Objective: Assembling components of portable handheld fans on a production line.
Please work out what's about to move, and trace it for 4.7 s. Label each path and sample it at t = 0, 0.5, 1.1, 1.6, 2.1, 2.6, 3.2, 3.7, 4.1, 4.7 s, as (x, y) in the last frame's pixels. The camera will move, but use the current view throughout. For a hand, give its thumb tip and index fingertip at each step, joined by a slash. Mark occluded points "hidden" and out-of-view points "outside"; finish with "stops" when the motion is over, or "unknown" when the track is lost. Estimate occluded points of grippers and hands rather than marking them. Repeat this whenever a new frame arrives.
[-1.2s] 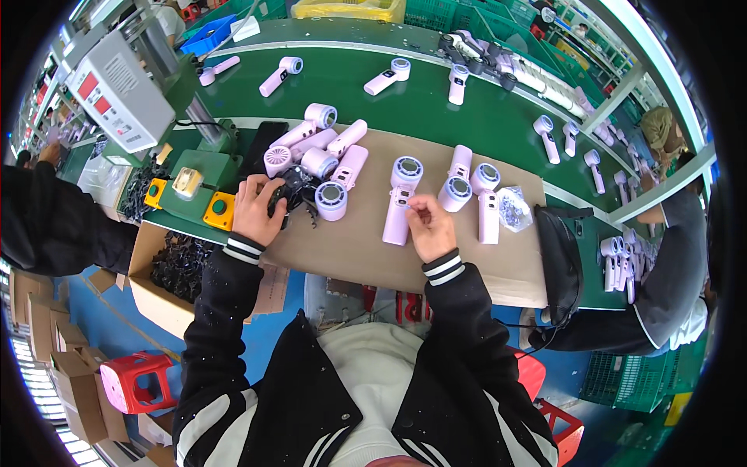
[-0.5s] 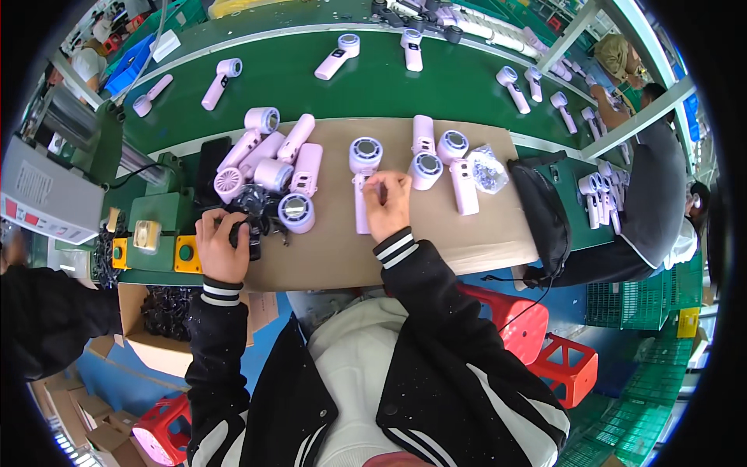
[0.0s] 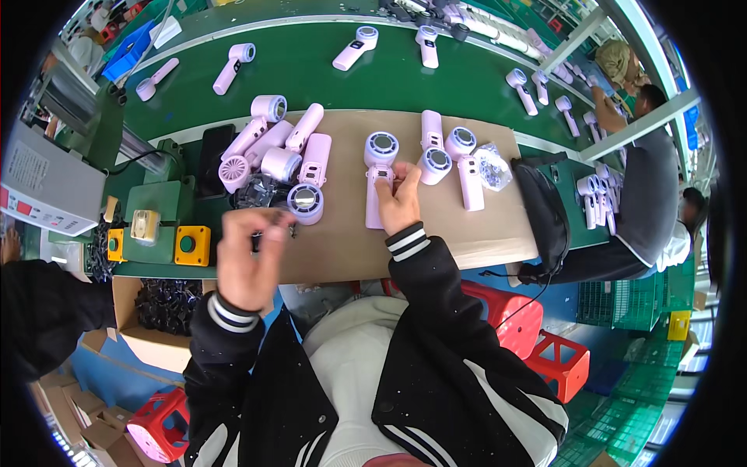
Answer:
lilac handheld fan: (379, 179) (379, 179) (377, 182) (383, 188) (380, 161) (392, 141) (437, 88) (375, 37) (408, 47) (408, 47)
lilac handheld fan: (433, 146) (433, 146) (433, 146) (433, 146) (433, 146) (433, 146) (433, 146) (433, 146) (425, 142) (382, 177)
small black cover panel: hidden (388, 155) (365, 179) (379, 180) (383, 155) (408, 122) (464, 82) (382, 38) (409, 42) (409, 42)
left hand: (281, 235)/(269, 226) (381, 197)/(381, 186) (380, 189)/(370, 171) (378, 188)/(369, 180) (378, 187)/(369, 160) (377, 181)/(373, 157) (383, 117)/(379, 111) (370, 61)/(360, 54) (416, 181)/(421, 157) (320, 180)/(335, 160)
right hand: (379, 183)/(394, 169) (396, 188)/(393, 183) (396, 183)/(401, 189) (395, 183)/(403, 188) (389, 182)/(384, 162) (387, 179)/(383, 156) (407, 134)/(405, 114) (485, 180)/(486, 177) (483, 174)/(484, 174) (483, 174)/(483, 164)

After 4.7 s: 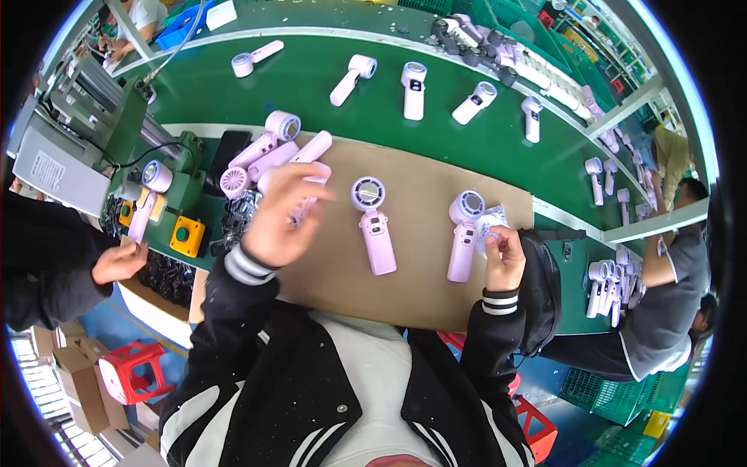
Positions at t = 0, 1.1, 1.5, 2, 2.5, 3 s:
lilac handheld fan: (373, 225) (373, 225) (373, 225) (373, 225) (375, 224) (381, 211)
small black cover panel: hidden hidden (227, 249) (336, 238) (376, 220) (382, 214)
left hand: (305, 215)/(321, 201) (239, 254)/(228, 232) (230, 254)/(221, 235) (331, 251)/(332, 226) (364, 224)/(356, 211) (372, 231)/(373, 208)
right hand: (486, 242)/(488, 233) (394, 235)/(390, 228) (381, 231)/(382, 225) (388, 228)/(391, 224) (388, 222)/(390, 221) (388, 223)/(387, 205)

